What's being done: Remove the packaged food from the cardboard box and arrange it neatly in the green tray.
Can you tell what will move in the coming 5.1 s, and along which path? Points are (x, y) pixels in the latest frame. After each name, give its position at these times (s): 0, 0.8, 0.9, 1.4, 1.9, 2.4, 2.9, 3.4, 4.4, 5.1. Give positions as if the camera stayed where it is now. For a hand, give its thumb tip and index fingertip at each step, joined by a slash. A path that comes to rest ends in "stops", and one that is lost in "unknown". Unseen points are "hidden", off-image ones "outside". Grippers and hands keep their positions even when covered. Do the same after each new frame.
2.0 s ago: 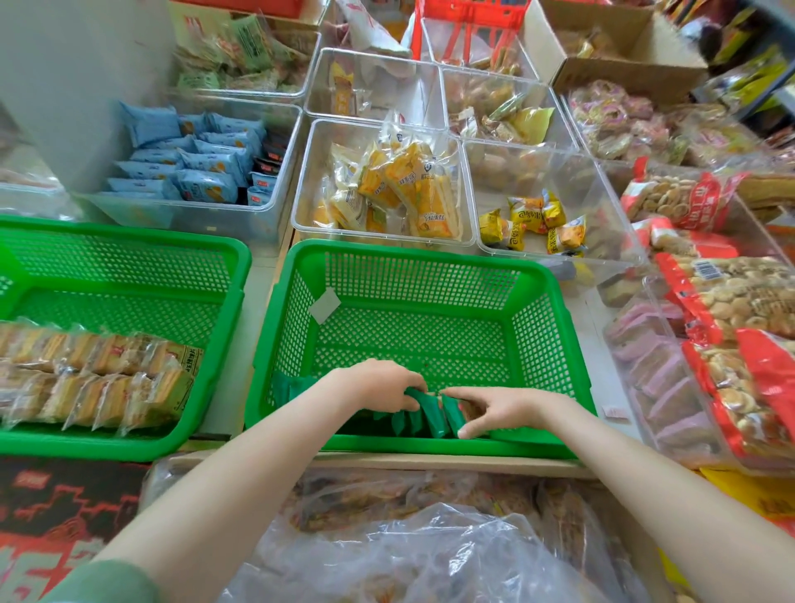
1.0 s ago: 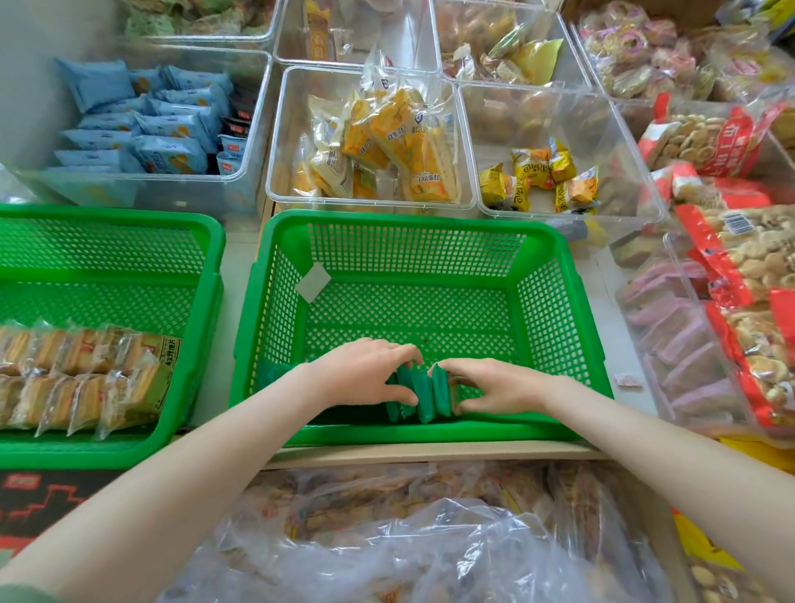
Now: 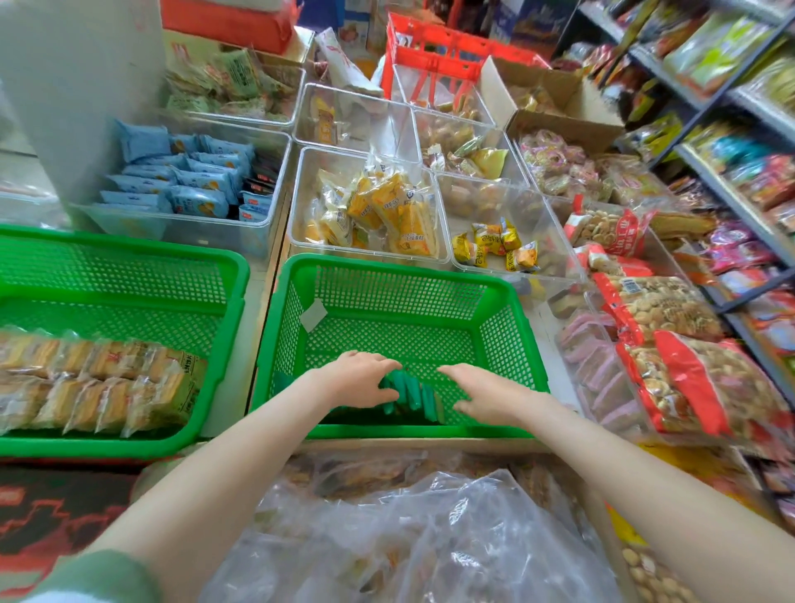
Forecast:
bunch of green cracker packets: hidden hidden hidden outside outside outside outside outside outside (513, 356)
left hand: (400, 390)/(402, 357) outside outside unknown
right hand: (457, 401)/(440, 360) outside/(145, 568) outside outside outside outside outside outside outside (496, 376)/(511, 333)

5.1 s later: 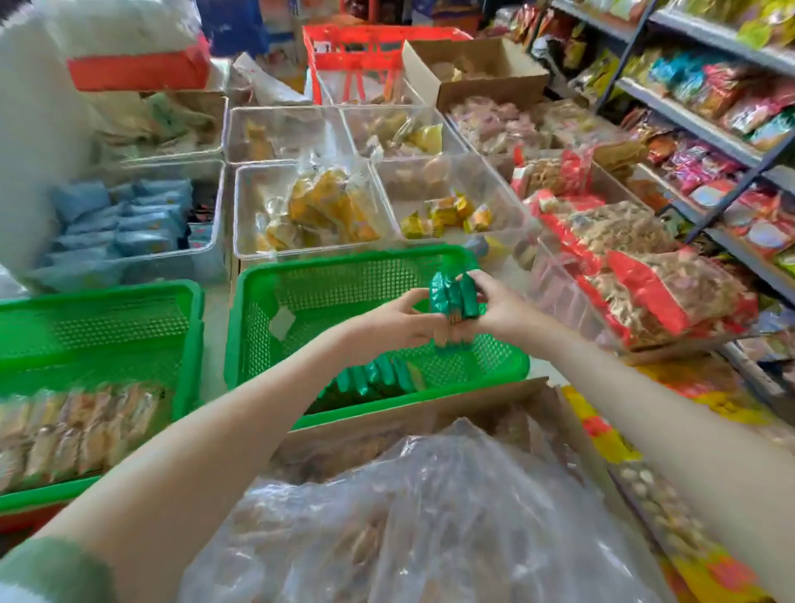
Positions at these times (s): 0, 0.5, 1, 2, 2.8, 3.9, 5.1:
bunch of green cracker packets: (453, 308) (426, 377) (420, 379) (424, 375) (408, 372) stops
left hand: (445, 325)/(441, 300) (422, 369)/(411, 357) (418, 369)/(400, 349) (415, 356)/(404, 347) outside outside outside
right hand: (441, 330)/(449, 289) (459, 383)/(429, 355) (436, 381)/(422, 357) (437, 361)/(425, 344) (76, 557)/(74, 505) outside outside

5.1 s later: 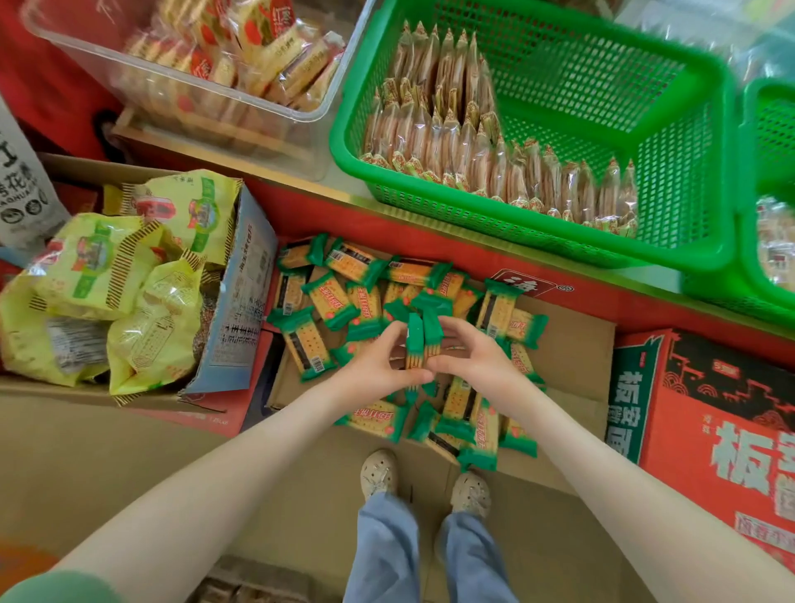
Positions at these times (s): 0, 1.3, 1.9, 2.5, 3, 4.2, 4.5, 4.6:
bunch of green cracker packets: (422, 348) (426, 354) (713, 397) outside outside outside outside outside
left hand: (435, 370)/(427, 331) (428, 366)/(413, 336) (738, 423)/(710, 364) outside outside outside outside outside
right hand: (423, 358)/(426, 317) (433, 364)/(449, 322) (724, 418)/(707, 358) outside outside outside outside outside

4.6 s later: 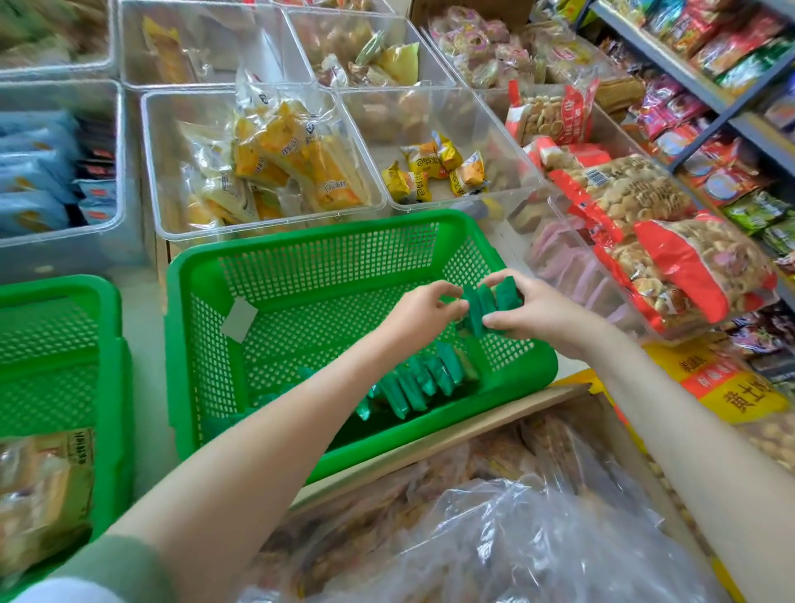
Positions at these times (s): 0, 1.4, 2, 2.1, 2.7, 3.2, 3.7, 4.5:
bunch of green cracker packets: (489, 305) (238, 388) (236, 385) (231, 397) stops
left hand: (469, 304)/(462, 293) (234, 387)/(243, 357) (230, 379)/(242, 338) (215, 383)/(227, 337) outside unknown
right hand: (484, 320)/(478, 289) (232, 398)/(245, 357) (231, 391)/(240, 339) (232, 391)/(239, 338) outside outside outside outside

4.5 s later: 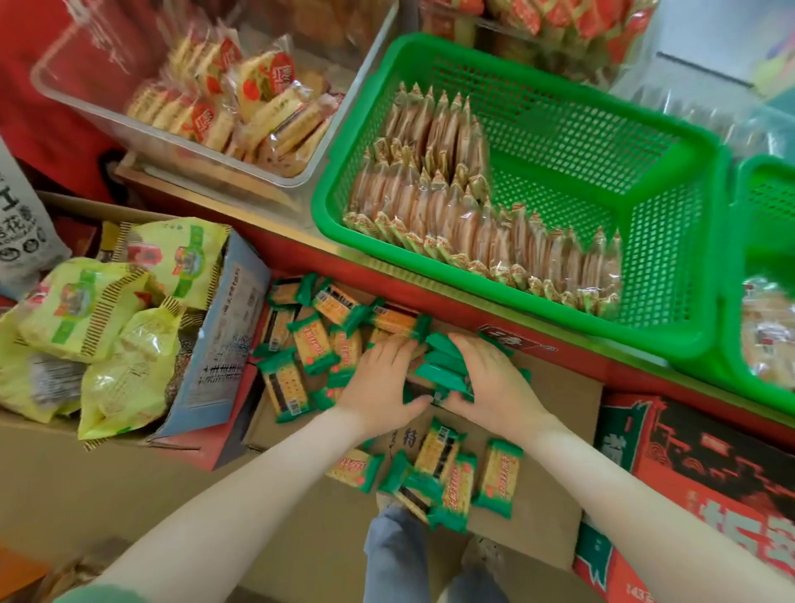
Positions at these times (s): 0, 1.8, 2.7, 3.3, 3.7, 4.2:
bunch of green cracker packets: (435, 370) outside outside outside outside outside
left hand: (434, 390)/(417, 334) outside outside outside outside outside
right hand: (446, 393)/(447, 333) outside outside outside outside outside

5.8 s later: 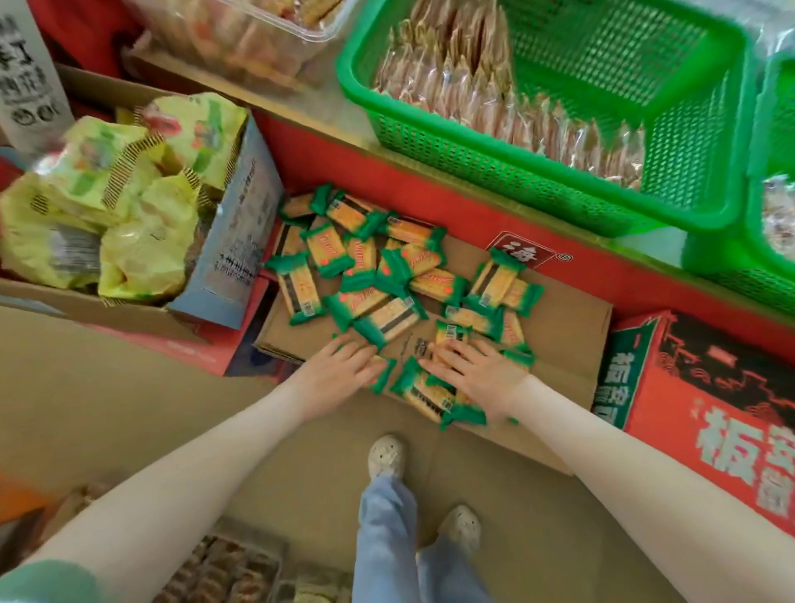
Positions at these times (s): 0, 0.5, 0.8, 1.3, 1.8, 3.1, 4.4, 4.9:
bunch of green cracker packets: (370, 370) (381, 367) (414, 381) (427, 401) (454, 372) outside outside outside
bunch of green cracker packets: (455, 367) (468, 371) (473, 366) (476, 377) (512, 371) outside outside outside
left hand: (326, 398)/(363, 369) (358, 395)/(383, 352) (383, 395)/(411, 360) (405, 387)/(441, 372) (436, 391)/(459, 341) outside outside outside
right hand: (485, 412)/(423, 354) (496, 369)/(452, 343) (462, 362)/(483, 331) (453, 385)/(473, 345) (505, 385)/(529, 329) outside outside outside

